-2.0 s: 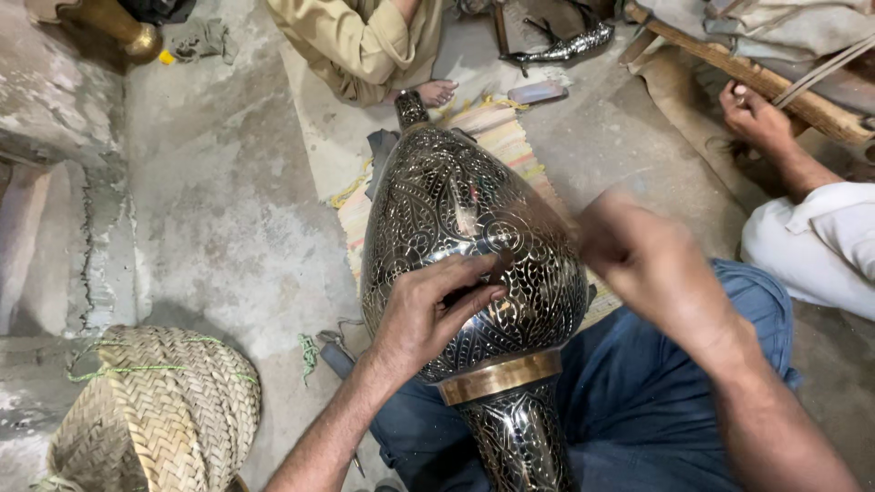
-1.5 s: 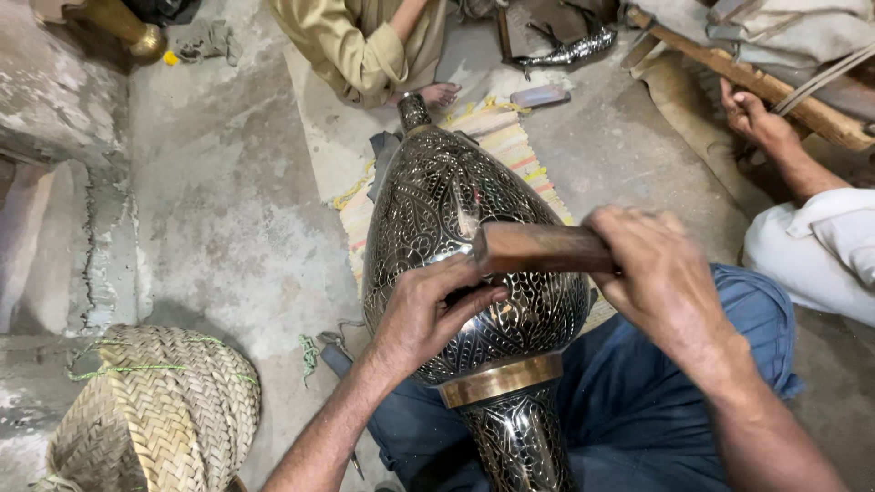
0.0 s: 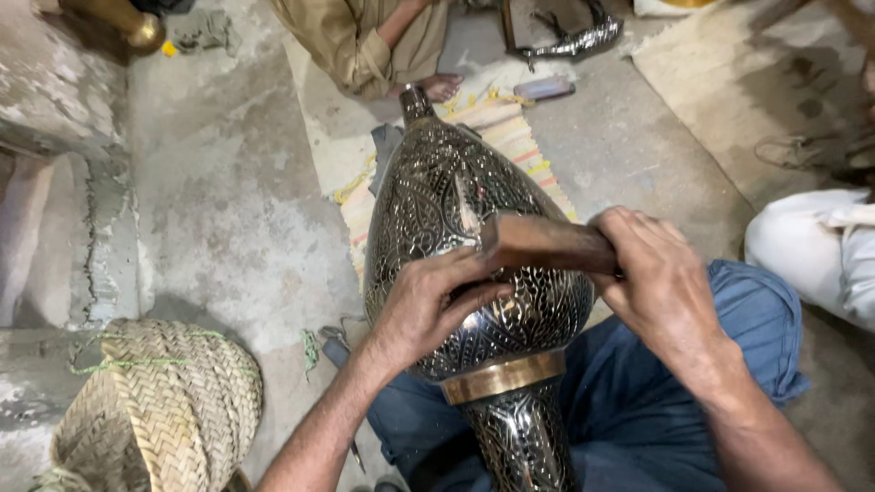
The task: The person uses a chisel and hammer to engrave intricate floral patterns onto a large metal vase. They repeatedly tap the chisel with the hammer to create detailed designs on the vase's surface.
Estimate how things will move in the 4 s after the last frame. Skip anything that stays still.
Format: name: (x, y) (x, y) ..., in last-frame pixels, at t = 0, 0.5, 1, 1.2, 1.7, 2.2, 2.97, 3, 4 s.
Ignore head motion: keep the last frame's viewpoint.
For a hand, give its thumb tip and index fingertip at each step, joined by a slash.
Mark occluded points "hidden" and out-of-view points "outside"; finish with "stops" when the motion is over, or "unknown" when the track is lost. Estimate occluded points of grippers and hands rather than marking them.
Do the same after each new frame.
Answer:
wooden mallet stick: (567, 247) (568, 245) (529, 200) (517, 180) (492, 157) (494, 176) (498, 158) (497, 157) (517, 197)
small metal chisel: (491, 275) (493, 258) (435, 288) (432, 279) (438, 273) (441, 270) (446, 271) stops
left hand: (505, 299)/(508, 263) (497, 285)/(493, 259) (466, 290)/(447, 282) (465, 287)/(444, 273) (469, 285)/(453, 276) (471, 285)/(453, 274) (470, 284)/(451, 265) (471, 284)/(450, 264) (473, 284)/(457, 264)
right hand: (592, 265)/(597, 236) (591, 263)/(580, 217) (546, 212)/(518, 163) (535, 178)/(514, 149) (514, 175)/(506, 137) (524, 187)/(508, 144) (528, 196)/(516, 156) (526, 197)/(516, 156) (541, 204)/(519, 167)

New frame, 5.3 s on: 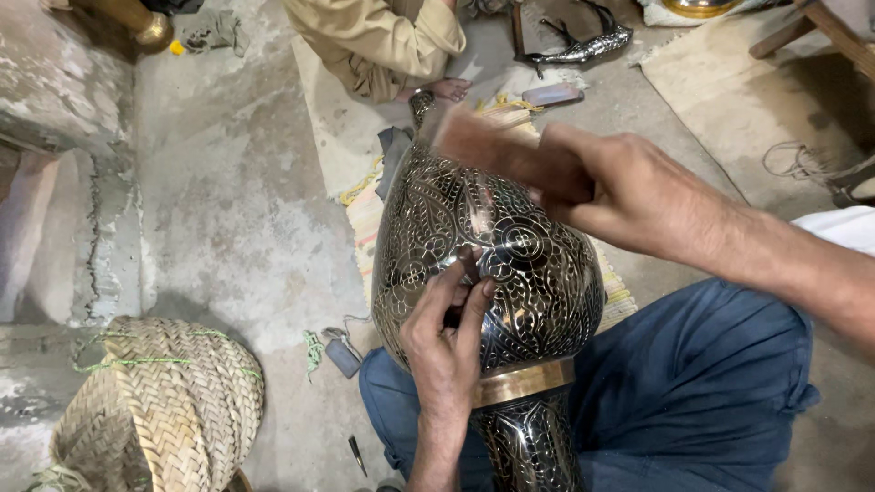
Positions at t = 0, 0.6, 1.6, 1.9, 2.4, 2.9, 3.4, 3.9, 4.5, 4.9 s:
wooden mallet stick: (536, 167) (580, 246) (632, 196) (587, 235) (586, 237) (606, 228) (618, 215) (582, 242) (583, 238) (575, 226)
small metal chisel: (469, 265) (496, 253) (503, 255) (507, 253) (507, 265) (513, 260) (517, 257) (508, 266) (513, 260) (498, 242)
left hand: (488, 294)/(470, 267) (498, 285)/(497, 258) (502, 288)/(505, 259) (504, 288)/(505, 259) (506, 287)/(511, 256) (508, 289)/(513, 254) (511, 290)/(516, 253) (513, 289)/(519, 253) (507, 291)/(508, 260) (501, 274)/(500, 245)
right hand: (556, 212)/(547, 174) (604, 263)/(587, 221) (596, 240)/(598, 216) (594, 246)/(609, 230) (602, 249)/(605, 222) (603, 244)/(614, 221) (595, 255)/(603, 226) (599, 260)/(609, 229) (600, 249)/(615, 223) (595, 238)/(586, 206)

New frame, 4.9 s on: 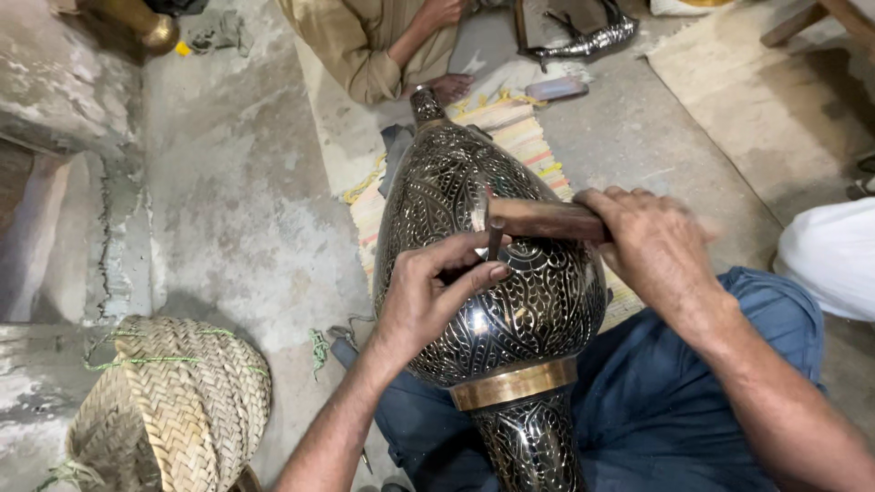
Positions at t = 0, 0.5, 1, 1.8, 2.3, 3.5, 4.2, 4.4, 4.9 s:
wooden mallet stick: (574, 221) (592, 183) (575, 209) (576, 209) (571, 227) (604, 176) (635, 151) (618, 162) (611, 173)
right hand: (595, 234)/(585, 201) (600, 202)/(607, 174) (597, 217)/(603, 185) (581, 234)/(587, 203) (605, 243)/(608, 207) (580, 201)/(589, 202) (586, 183)/(600, 173) (602, 181)/(616, 161) (587, 202)/(597, 190)

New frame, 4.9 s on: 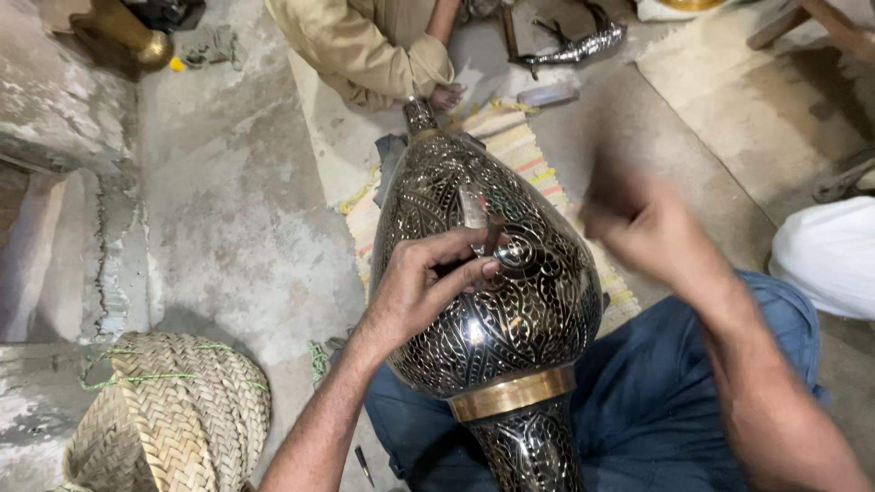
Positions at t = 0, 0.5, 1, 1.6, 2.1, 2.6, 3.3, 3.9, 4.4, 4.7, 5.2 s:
wooden mallet stick: (611, 178) (627, 157) (601, 187) (604, 195) (561, 220) (593, 179) (617, 179) (606, 203) (604, 201) (576, 225) (623, 205)
small metal chisel: (491, 238) (495, 235) (497, 234) (500, 238) (495, 243) (508, 239) (511, 234) (516, 238) (521, 238) stops
left hand: (495, 267)/(500, 239) (493, 267)/(501, 235) (496, 267)/(501, 238) (496, 267)/(500, 232) (495, 262)/(500, 232) (509, 261)/(504, 232) (512, 264)/(511, 237) (512, 267)/(519, 239) stops
right hand: (587, 207)/(597, 195) (585, 226)/(594, 206) (585, 229)/(601, 207) (593, 235)/(604, 206) (593, 245)/(597, 213) (605, 208)/(609, 182) (595, 218)/(608, 194) (598, 230)/(607, 211) (595, 238)/(606, 214) (600, 243)/(609, 218) (597, 236)/(612, 215)

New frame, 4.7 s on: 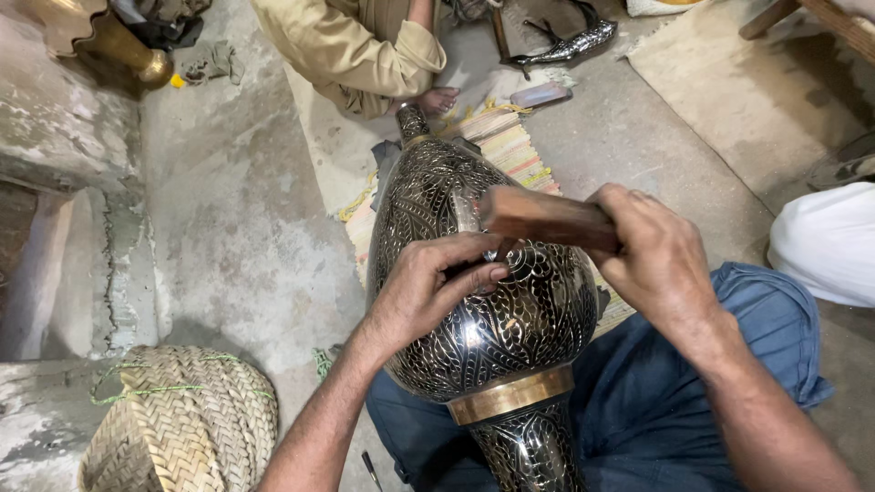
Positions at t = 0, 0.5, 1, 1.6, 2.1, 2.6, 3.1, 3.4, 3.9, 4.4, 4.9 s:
wooden mallet stick: (566, 223) (612, 201) (610, 205) (617, 204) (571, 244) (614, 223) (574, 245) (576, 224) (693, 161) (640, 201) (599, 211)
right hand: (591, 241)/(598, 215) (588, 233)/(602, 212) (585, 233)/(602, 217) (585, 251)/(593, 220) (582, 257)/(592, 235) (586, 256)/(594, 234) (587, 249)/(596, 235) (595, 258)/(604, 228) (598, 215)/(607, 211) (603, 226)/(613, 209) (596, 235)/(607, 210)

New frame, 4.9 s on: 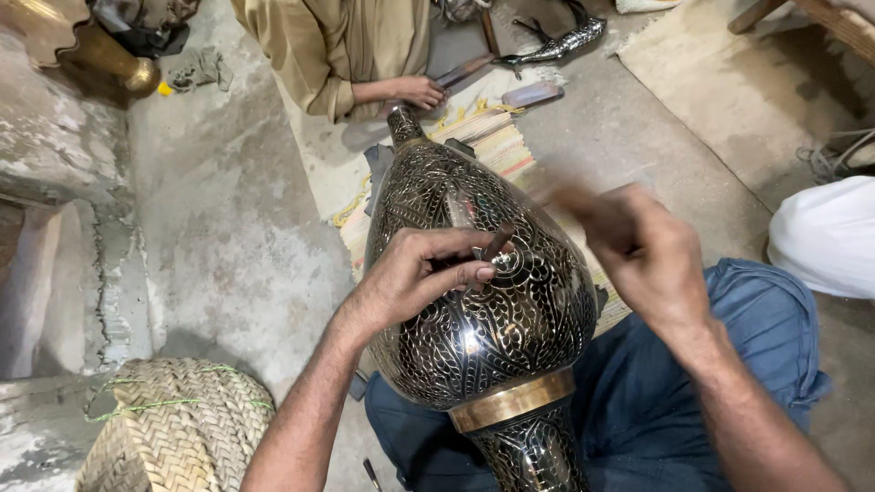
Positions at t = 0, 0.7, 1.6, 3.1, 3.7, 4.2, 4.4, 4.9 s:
wooden mallet stick: (595, 212) (571, 234) (571, 241) (571, 252) (580, 243) (572, 255) (577, 239) (575, 245)
small metal chisel: (496, 245) (496, 250) (493, 257) (493, 272) (496, 279) (492, 280) (503, 266) (503, 270)
left hand: (489, 273)/(500, 239) (489, 272)/(500, 240) (490, 274)/(504, 240) (500, 305)/(498, 271) (502, 305)/(502, 269) (498, 302)/(500, 271) (501, 303)/(505, 270) (505, 297)/(504, 261)
right hand: (592, 236)/(602, 211) (588, 246)/(599, 225) (589, 256)/(604, 237) (595, 278)/(586, 231) (605, 255)/(612, 232) (598, 270)/(598, 235) (591, 259)/(604, 226) (600, 265)/(604, 233)

